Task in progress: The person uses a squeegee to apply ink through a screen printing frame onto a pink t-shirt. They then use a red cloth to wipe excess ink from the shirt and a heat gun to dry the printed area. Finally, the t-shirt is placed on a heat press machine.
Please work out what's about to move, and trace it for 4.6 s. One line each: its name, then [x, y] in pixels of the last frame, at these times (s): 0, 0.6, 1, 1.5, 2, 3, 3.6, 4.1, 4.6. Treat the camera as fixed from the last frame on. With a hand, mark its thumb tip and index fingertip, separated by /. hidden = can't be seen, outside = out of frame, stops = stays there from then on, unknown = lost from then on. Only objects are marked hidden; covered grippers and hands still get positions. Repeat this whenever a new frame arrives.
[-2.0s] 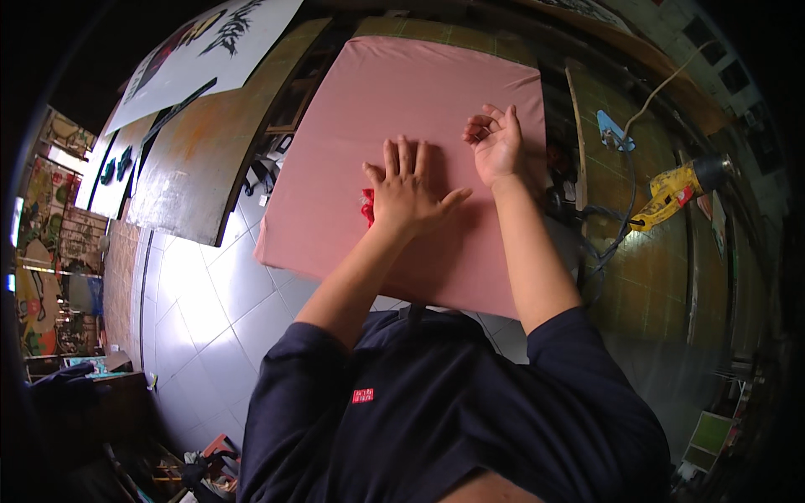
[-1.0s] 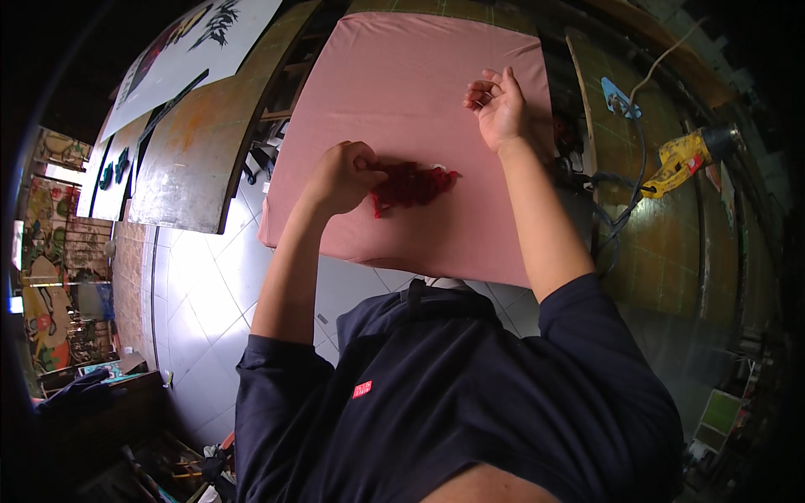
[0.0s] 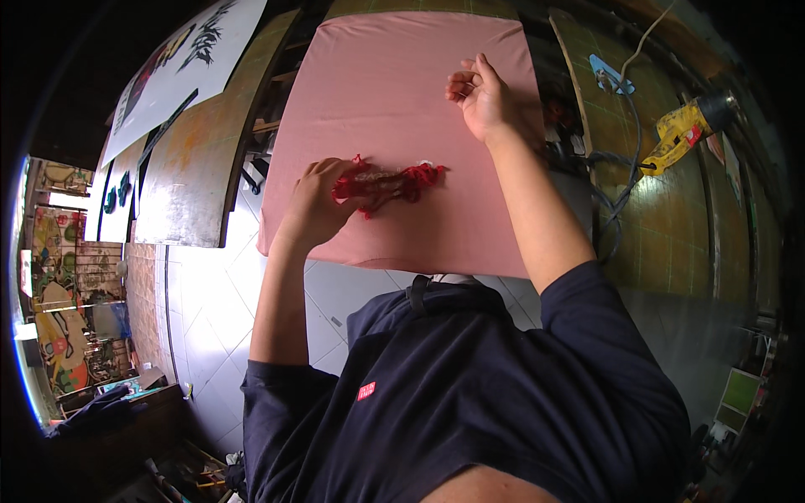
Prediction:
red cloth rag: [377, 185] [349, 201] [359, 187] [374, 178] [412, 177] [206, 165] [192, 183] stops
pink t-shirt: [405, 141] [405, 141] [405, 141] [405, 141] [405, 141] [405, 141] [417, 141] [405, 148] [416, 270]
left hand: [355, 189]/[353, 164] [344, 179]/[331, 144] [346, 175]/[346, 162] [355, 187]/[355, 172] [404, 187]/[405, 173] [212, 167]/[179, 165] [277, 225]/[289, 228] [239, 251]/[243, 252] [329, 399]/[334, 401]
right hand: [482, 56]/[463, 65] [481, 57]/[462, 65] [481, 57]/[464, 65] [478, 57]/[462, 65] [484, 58]/[465, 65] [481, 62]/[466, 67] [540, 246]/[543, 241] [596, 262]/[588, 269] [541, 390]/[547, 400]

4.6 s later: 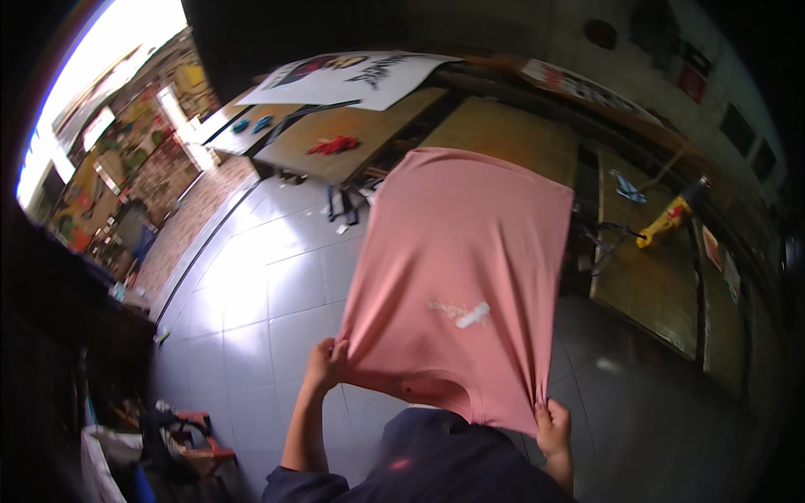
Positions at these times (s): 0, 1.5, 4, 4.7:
pink t-shirt: [459, 279] outside [68, 400] [59, 385]
left hand: [343, 341]/[342, 352] outside [57, 393]/[56, 394] unknown
right hand: [537, 402]/[540, 418] [307, 495]/[315, 493] [87, 389]/[84, 390] [43, 358]/[44, 360]

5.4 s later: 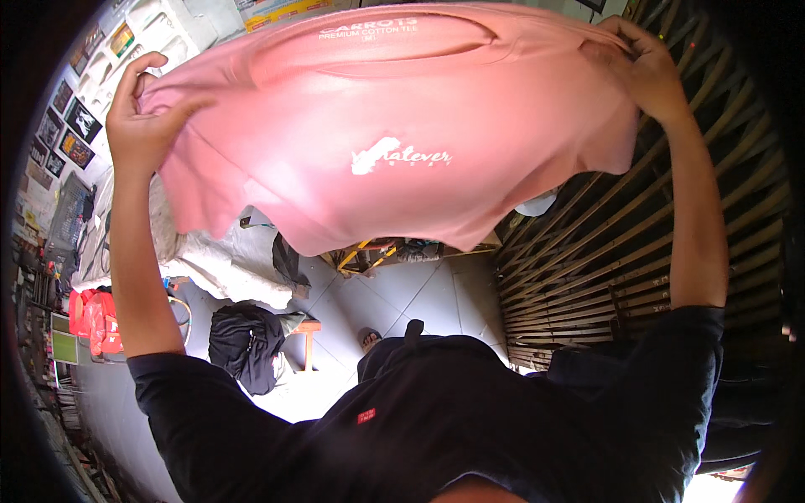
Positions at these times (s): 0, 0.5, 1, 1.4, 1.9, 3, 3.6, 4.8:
pink t-shirt: [396, 132] [422, 133] [428, 118] [438, 129] [433, 192] [422, 183] [426, 153] [429, 167]
left hand: [177, 82]/[168, 68] [188, 68]/[200, 63] [205, 64]/[191, 64] [224, 65]/[217, 68] [272, 173]/[280, 167] [335, 87]/[322, 88] [344, 168]/[349, 191] [354, 116]/[340, 102]
right hand: [585, 47]/[590, 47] [617, 37]/[604, 37] [627, 37]/[614, 32] [616, 72]/[613, 64] [565, 129]/[556, 120] [482, 79]/[489, 74] [495, 134]/[509, 130] [467, 93]/[476, 82]

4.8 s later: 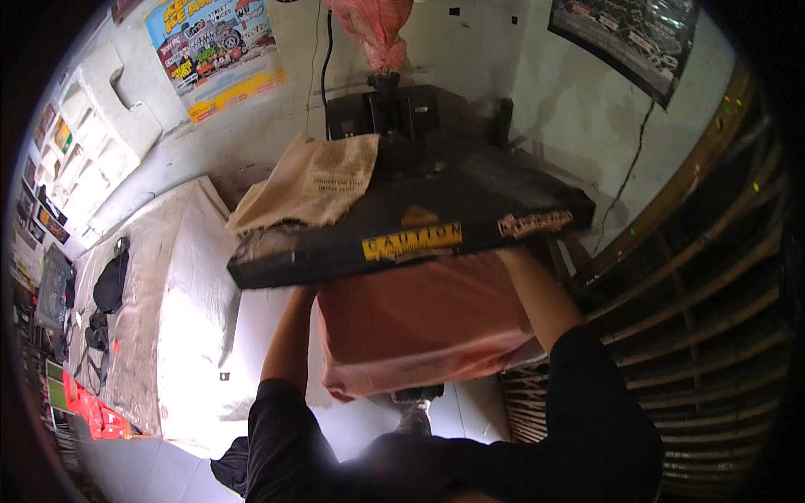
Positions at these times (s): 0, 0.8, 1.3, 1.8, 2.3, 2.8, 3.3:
pink t-shirt: [421, 314] [423, 355] [420, 283] [422, 284] [419, 299] [422, 313] [422, 313]
left hand: [326, 252]/[307, 234] [338, 223]/[320, 204] [338, 294]/[322, 297] [315, 331]/[321, 339] [336, 358]/[336, 362] [315, 364]/[325, 371] [286, 382]/[295, 384]
right hand: [467, 223]/[478, 201] [471, 189]/[485, 181] [515, 263]/[525, 264] [527, 291]/[529, 292] [531, 329]/[531, 329] [652, 153]/[652, 153] outside

